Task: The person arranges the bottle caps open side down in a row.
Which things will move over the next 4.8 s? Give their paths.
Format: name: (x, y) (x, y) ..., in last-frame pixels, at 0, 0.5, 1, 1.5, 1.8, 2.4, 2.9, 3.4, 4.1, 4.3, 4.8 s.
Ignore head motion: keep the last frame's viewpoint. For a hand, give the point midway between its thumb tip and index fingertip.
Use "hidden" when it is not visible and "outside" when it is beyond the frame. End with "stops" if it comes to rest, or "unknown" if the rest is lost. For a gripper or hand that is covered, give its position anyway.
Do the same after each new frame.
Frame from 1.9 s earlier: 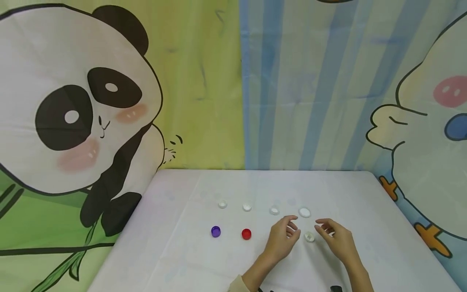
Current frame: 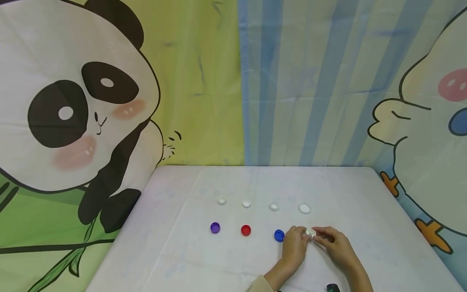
right hand: (313, 234) (314, 232) (315, 228) (310, 227) (311, 227) (312, 228) (311, 228) (313, 224) (311, 234) stops

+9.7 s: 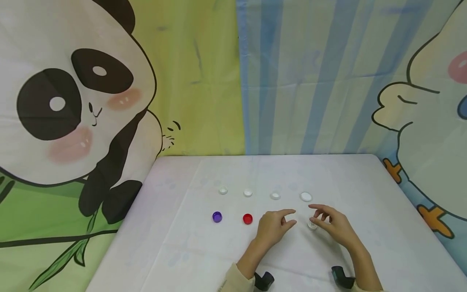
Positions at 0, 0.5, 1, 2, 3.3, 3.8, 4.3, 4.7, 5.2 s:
blue bottle cap: (281, 223) (281, 223) (281, 223) (281, 219) (281, 215) (280, 215) (280, 216) (279, 216) (276, 213)
left hand: (295, 218) (279, 222) (279, 224) (278, 220) (277, 217) (273, 215) (274, 219) (274, 219) (272, 215)
right hand: (309, 214) (287, 220) (282, 225) (282, 221) (283, 217) (282, 218) (281, 219) (281, 219) (282, 215)

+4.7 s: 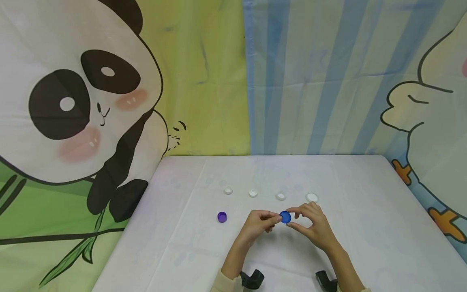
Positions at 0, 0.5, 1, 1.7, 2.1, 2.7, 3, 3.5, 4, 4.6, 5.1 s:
left hand: (280, 220) (278, 216) (281, 218) (282, 221) (283, 219) (282, 220) (281, 219) (281, 220) (283, 223) (275, 220) (250, 216)
right hand: (287, 220) (288, 216) (291, 219) (289, 220) (289, 219) (289, 220) (286, 220) (286, 220) (287, 223) (289, 224) (264, 220)

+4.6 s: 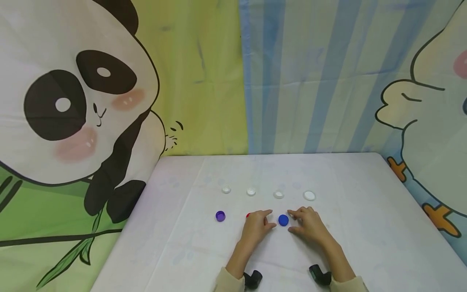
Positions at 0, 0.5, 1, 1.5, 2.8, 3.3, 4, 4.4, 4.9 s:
red bottle cap: (249, 216) (249, 216) (249, 216) (251, 218) (258, 211) (260, 213) (261, 216) (260, 213) (262, 220)
left hand: (272, 219) (248, 215) (246, 219) (247, 220) (253, 213) (255, 214) (255, 219) (255, 217) (257, 223)
right hand: (286, 222) (262, 219) (253, 219) (251, 220) (258, 214) (261, 216) (261, 219) (263, 216) (263, 220)

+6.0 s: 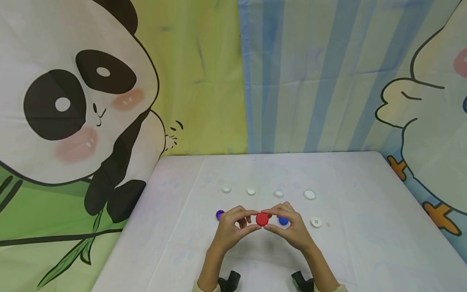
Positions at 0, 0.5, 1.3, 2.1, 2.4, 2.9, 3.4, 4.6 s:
red bottle cap: (262, 219) (255, 214) (248, 217) (250, 218) (250, 218) (250, 218) (250, 218) hidden
purple bottle cap: (220, 215) (220, 215) (220, 215) (220, 215) (220, 215) (220, 215) (221, 215) (227, 206)
left hand: (257, 223) (251, 219) (244, 219) (244, 221) (238, 216) (215, 208) (215, 216) (223, 208)
right hand: (263, 222) (256, 218) (247, 219) (250, 219) (247, 214) (229, 209) (222, 216) (228, 207)

